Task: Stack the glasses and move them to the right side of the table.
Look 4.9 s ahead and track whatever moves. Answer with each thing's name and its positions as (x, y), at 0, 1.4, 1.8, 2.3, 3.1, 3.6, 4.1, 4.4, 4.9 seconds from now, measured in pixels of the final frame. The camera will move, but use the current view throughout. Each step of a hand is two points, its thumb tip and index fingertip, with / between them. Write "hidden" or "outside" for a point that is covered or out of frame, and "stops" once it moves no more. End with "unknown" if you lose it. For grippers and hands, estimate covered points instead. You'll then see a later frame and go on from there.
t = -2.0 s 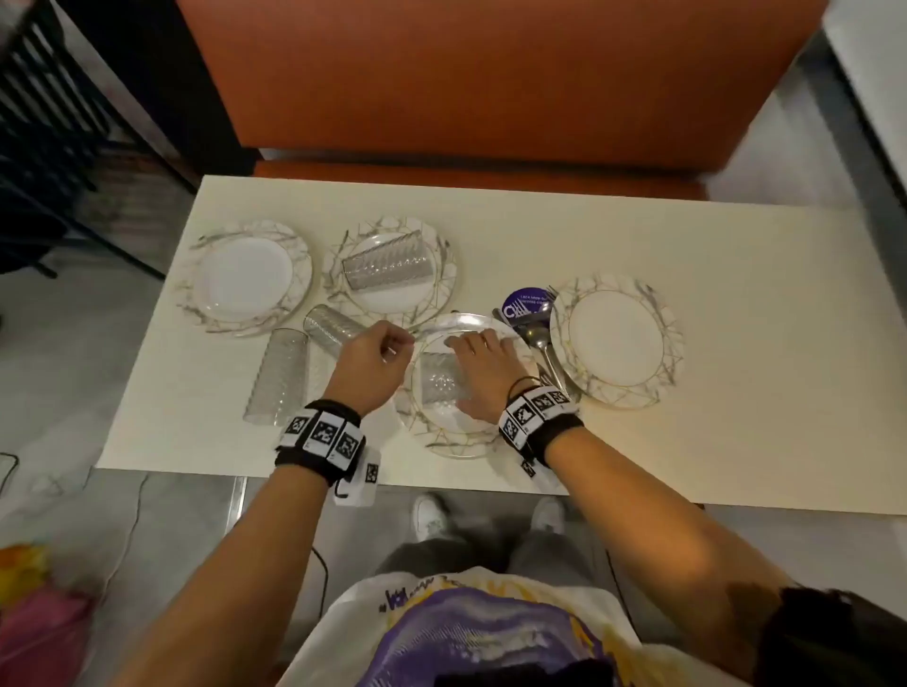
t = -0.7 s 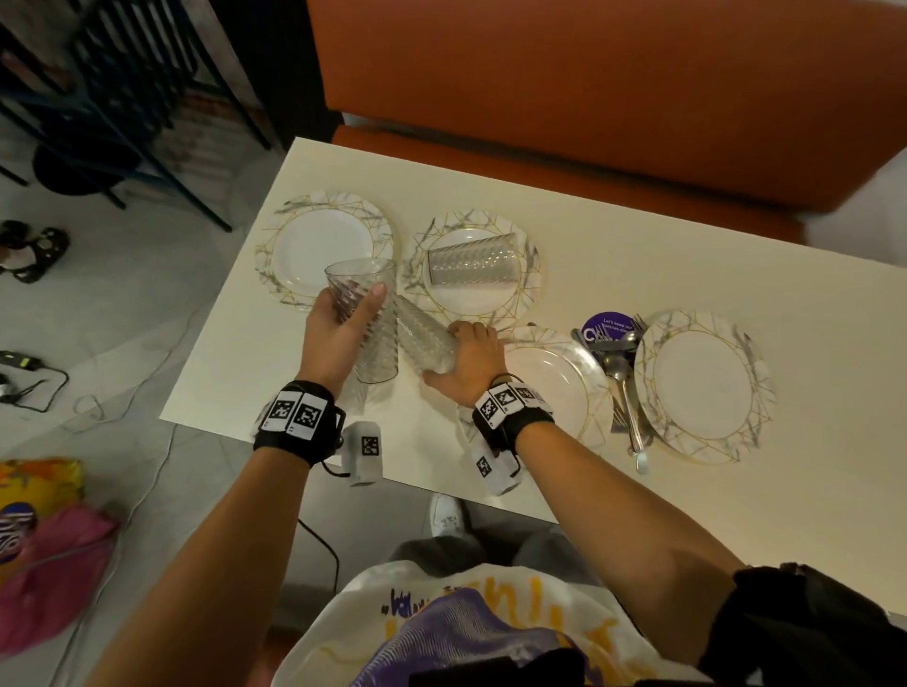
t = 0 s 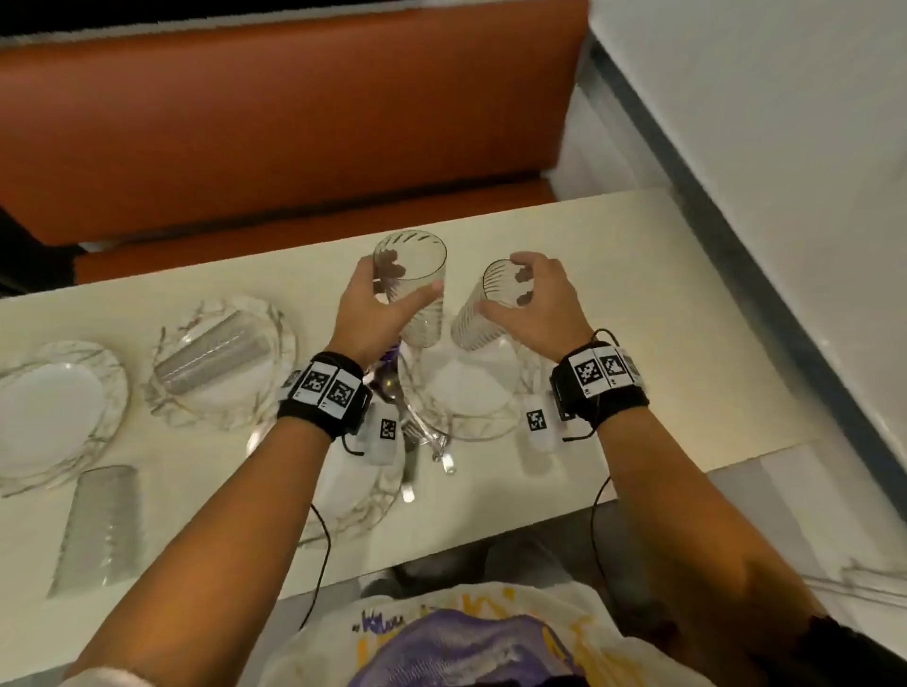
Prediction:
clear ribbed glass: (415, 283) (636, 217) stops
clear ribbed glass: (489, 303) (664, 218) (684, 201) (687, 208) stops
clear ribbed glass: (99, 528) (99, 528) (99, 528) (99, 528) (102, 524) (90, 449) (106, 431) (144, 386) (425, 259)
clear ribbed glass: (213, 354) (213, 354) (213, 354) (213, 354) (213, 354) (213, 354) (213, 359) (233, 337) (494, 260)
left hand: (438, 286)/(399, 258) (666, 228)/(621, 197) (625, 241)/(598, 222) (350, 350)/(356, 336) (120, 542)/(52, 542) (75, 427)/(11, 433) (98, 408)/(30, 409) (143, 365)/(77, 354) (456, 269)/(416, 217)
right hand: (481, 303)/(514, 260) (681, 200)/(720, 175) (708, 183)/(707, 166) (416, 305)/(402, 307) (144, 509)/(68, 500) (135, 451)/(111, 408) (248, 359)/(218, 325) (240, 351)/(232, 304) (484, 273)/(501, 219)

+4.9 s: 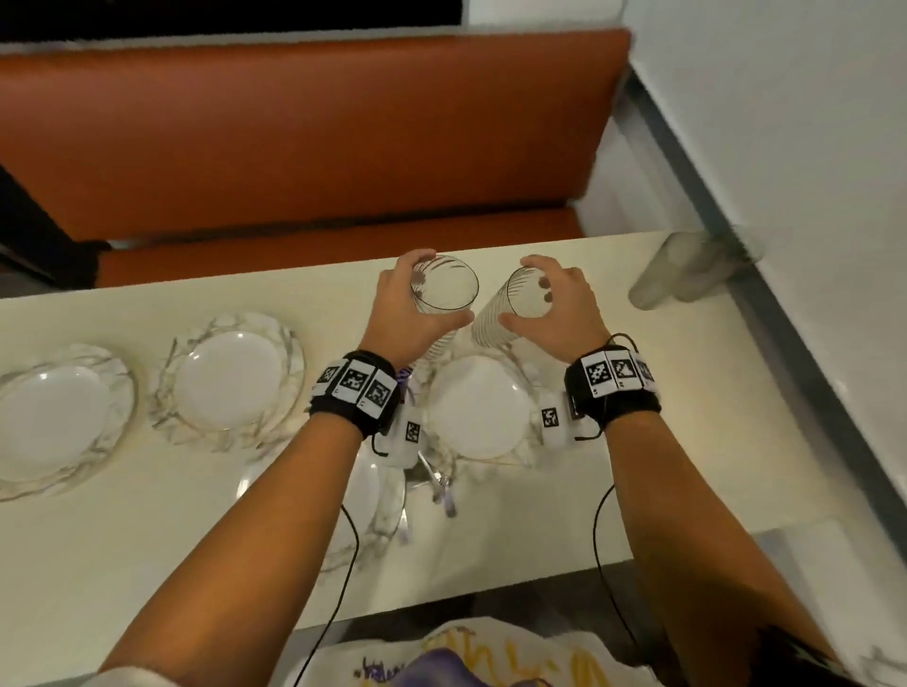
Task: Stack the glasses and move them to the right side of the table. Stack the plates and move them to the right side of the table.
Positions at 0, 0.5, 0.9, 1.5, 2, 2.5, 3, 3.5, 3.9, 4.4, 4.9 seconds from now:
clear ribbed glass: (442, 297) (646, 322) (680, 315) (685, 305) (686, 315) stops
clear ribbed glass: (513, 305) (715, 344) (738, 317) (739, 302) (735, 309) stops
white marble-rimmed plate: (478, 407) (478, 407) (478, 407) (478, 407) (478, 407) (477, 405) (467, 384) (300, 408) (233, 432) (203, 421) (194, 394)
white marble-rimmed plate: (337, 496) (337, 496) (337, 496) (337, 496) (337, 496) (337, 496) (337, 496) (337, 496) (337, 496) (327, 488) (376, 409)
left hand: (473, 316)/(436, 257) (677, 343)/(635, 293) (713, 338)/(670, 298) (728, 335)/(671, 284) (523, 346)/(526, 339) (361, 403)/(365, 394) (326, 403)/(331, 392) (215, 414)/(205, 431) (134, 443)/(139, 443) (97, 420)/(126, 419) (78, 390)/(110, 390)
right hand: (502, 319)/(524, 264) (701, 356)/(740, 316) (736, 326)/(782, 298) (741, 326)/(791, 275) (622, 350)/(613, 328) (523, 415)/(554, 396) (526, 377)/(538, 359) (362, 383)/(363, 367) (372, 442)/(386, 413) (369, 446)/(379, 423) (441, 362)/(432, 352)

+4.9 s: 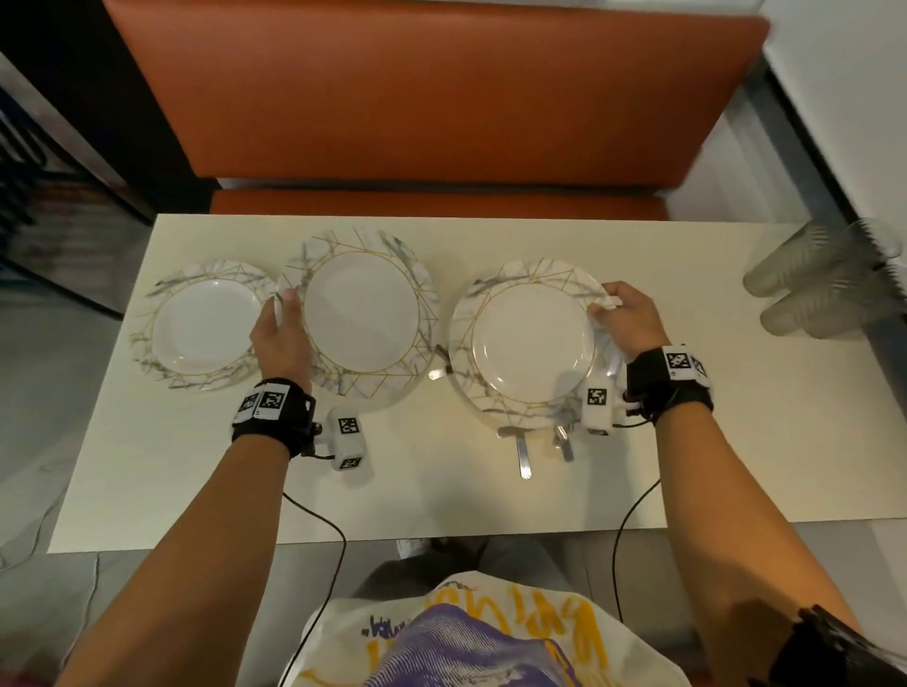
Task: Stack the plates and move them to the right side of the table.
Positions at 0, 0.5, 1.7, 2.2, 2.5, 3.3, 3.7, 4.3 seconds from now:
white marble-rimmed plate: (360, 312) (424, 344) (299, 321) (359, 325) (374, 341) (239, 410) (179, 459) (235, 408)
white marble-rimmed plate: (533, 343) (450, 336) (298, 319) (358, 323) (377, 338) (239, 408) (180, 457) (235, 407)
white marble-rimmed plate: (355, 307) (355, 307) (408, 302) (476, 296) (421, 329) (254, 407) (199, 455) (247, 404)
white marble-rimmed plate: (207, 324) (207, 324) (207, 324) (207, 324) (207, 324) (207, 324) (206, 322) (383, 305)
left hand: (289, 287)/(296, 296) (347, 322)/(340, 326) (240, 326)/(213, 311) (307, 314)/(289, 298) (312, 333)/(301, 313) (173, 412)/(144, 409) (108, 468)/(78, 470) (169, 411)/(148, 404)
right hand: (592, 310)/(585, 299) (519, 315)/(516, 305) (461, 283)/(460, 283) (546, 270)/(533, 265) (496, 301)/(487, 295) (326, 328)/(322, 327) (265, 335)/(274, 343) (431, 276)/(434, 272)

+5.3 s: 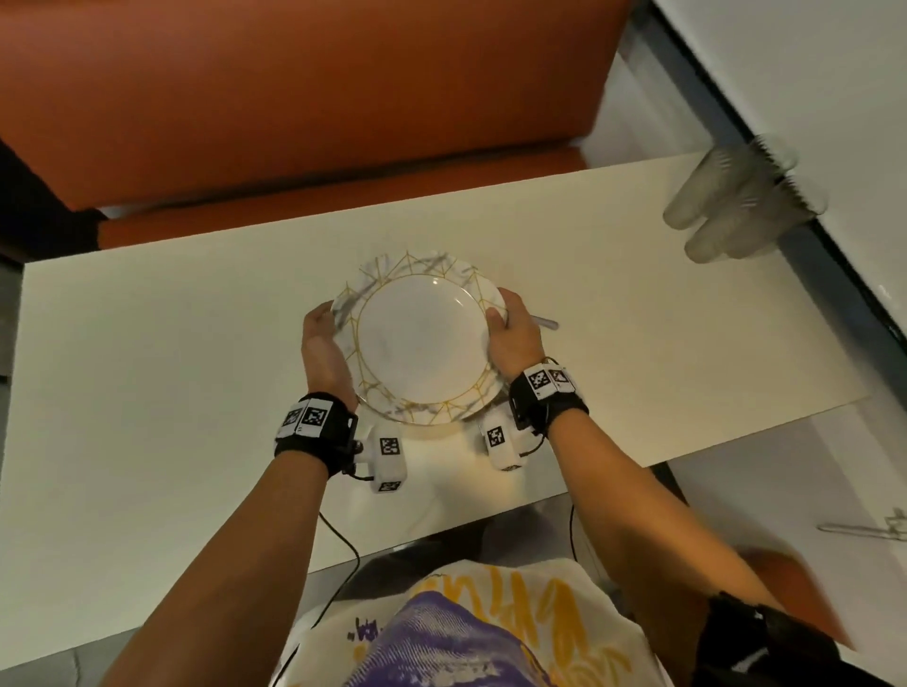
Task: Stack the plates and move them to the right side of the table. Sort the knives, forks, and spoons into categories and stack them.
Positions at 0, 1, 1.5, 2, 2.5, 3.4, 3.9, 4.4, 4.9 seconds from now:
white marble-rimmed plate: (421, 341) (688, 334) (728, 325) (739, 319) stops
white marble-rimmed plate: (421, 340) (690, 332) (729, 324) (741, 318) stops
white marble-rimmed plate: (421, 339) (693, 330) (732, 322) (744, 316) stops
white marble-rimmed plate: (422, 337) (701, 326) (738, 320) (747, 315) stops
silver table knife: (483, 422) (483, 422) (483, 422) (483, 422) (483, 422) (483, 422) (483, 422) (469, 405) (466, 403)
left hand: (336, 306)/(342, 301) (660, 309)/(629, 300) (692, 301)/(673, 307) (693, 290)/(672, 288) (552, 308)/(558, 312) (442, 358)/(445, 350) (440, 367)/(442, 359) (426, 375)/(431, 367) (424, 374)/(429, 367)
right hand: (495, 309)/(499, 289) (743, 329)/(759, 317) (778, 322)/(796, 310) (800, 321)/(812, 302) (651, 311)/(638, 302) (474, 350)/(481, 345) (454, 348)/(469, 354) (437, 352)/(445, 352) (443, 350)/(452, 352)

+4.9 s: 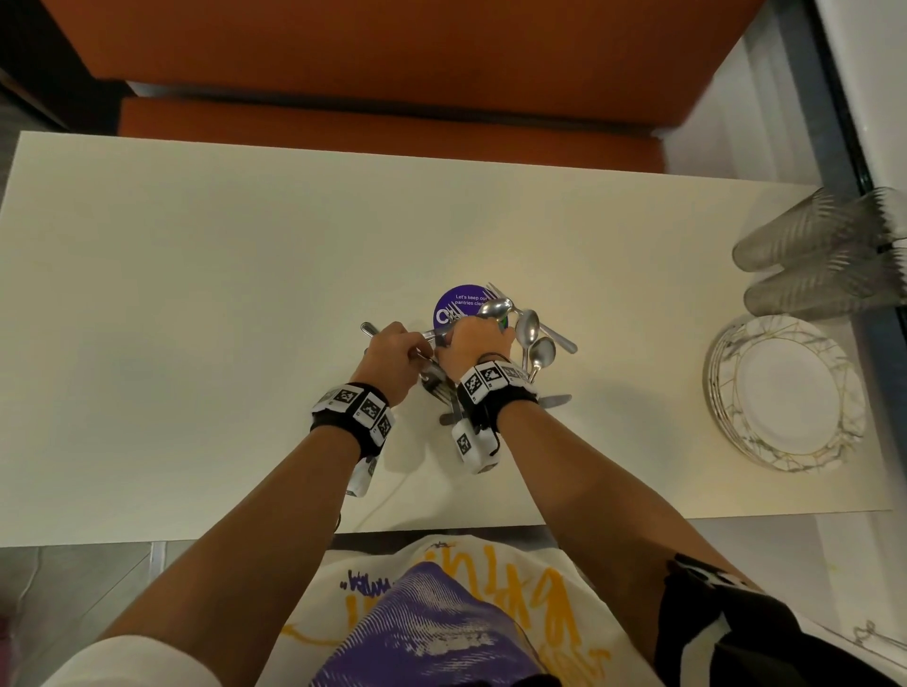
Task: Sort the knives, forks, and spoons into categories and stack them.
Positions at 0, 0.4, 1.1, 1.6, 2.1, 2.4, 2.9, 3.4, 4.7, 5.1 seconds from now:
silver table knife: (455, 404) (461, 391) (523, 282) (468, 267) (491, 321) (505, 343) (487, 319) (506, 304) (482, 296) (411, 294)
silver table knife: (503, 409) (503, 409) (503, 409) (503, 409) (503, 409) (521, 410) (534, 378) (573, 324) (481, 280) (411, 291)
silver fork: (418, 356) (423, 348) (444, 370) stops
left hand: (418, 363)/(425, 357) (422, 355)/(425, 350) (435, 333)/(436, 331) (449, 294)/(466, 296) (489, 347)/(490, 347) (516, 385)/(496, 374) (483, 363)/(482, 359) (494, 318)/(504, 323) (459, 318)/(477, 335) (396, 329)/(407, 347)
right hand: (444, 342)/(454, 347) (465, 316)/(482, 333) (543, 242)/(540, 247) (488, 245)/(484, 245) (537, 397)/(532, 394) (534, 434)/(540, 425) (574, 401)/(573, 389) (610, 324)/(601, 320) (512, 236)/(514, 245) (474, 322)/(463, 316)

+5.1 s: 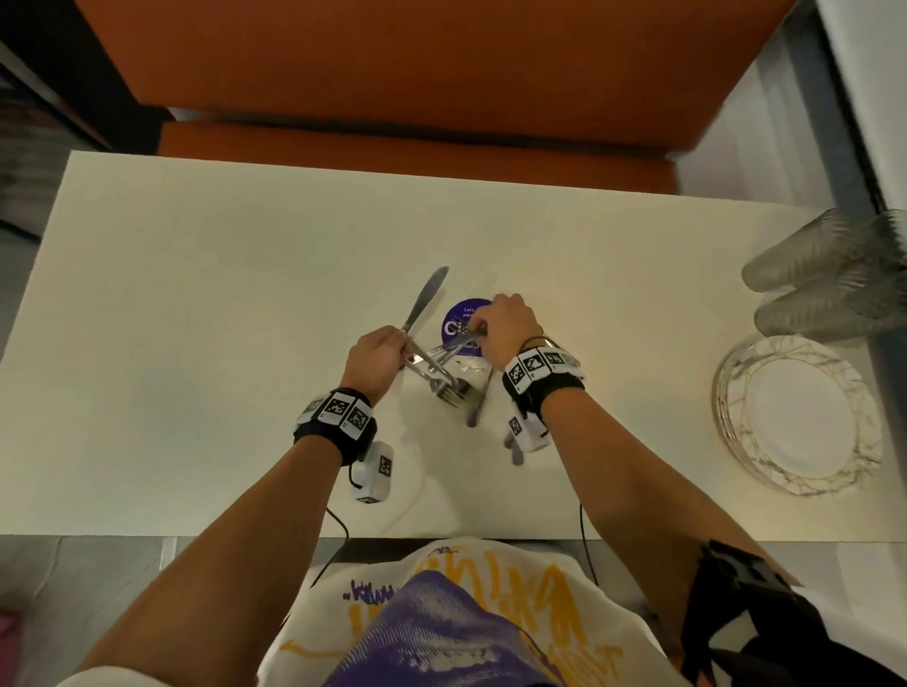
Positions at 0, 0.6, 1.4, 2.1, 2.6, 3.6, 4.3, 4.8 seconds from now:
silver table knife: (419, 305) (417, 293) (483, 261) (503, 294) (504, 295) (490, 308) (481, 320) (485, 322)
silver table knife: (421, 303) (419, 292) (484, 260) (503, 292) (504, 293) (490, 306) (481, 318) (485, 320)
silver table knife: (442, 351) (442, 340) (517, 285) (519, 301) (523, 302) (507, 311) (496, 328) (502, 331)
silver table knife: (516, 446) (516, 446) (516, 446) (516, 446) (516, 446) (516, 446) (523, 375) (535, 373)
left hand: (404, 338)/(414, 356) (393, 329)/(411, 345) (456, 293)/(470, 311) (483, 313)/(499, 330) (478, 318)/(495, 338) (467, 335)/(467, 356) (461, 348)/(460, 366) (466, 348)/(466, 367)
right hand: (481, 334)/(470, 329) (489, 324)/(488, 318) (527, 253)/(527, 258) (528, 261)/(539, 254) (527, 265)/(532, 250) (506, 370)/(502, 370) (519, 381)/(524, 382) (528, 375)/(540, 384)

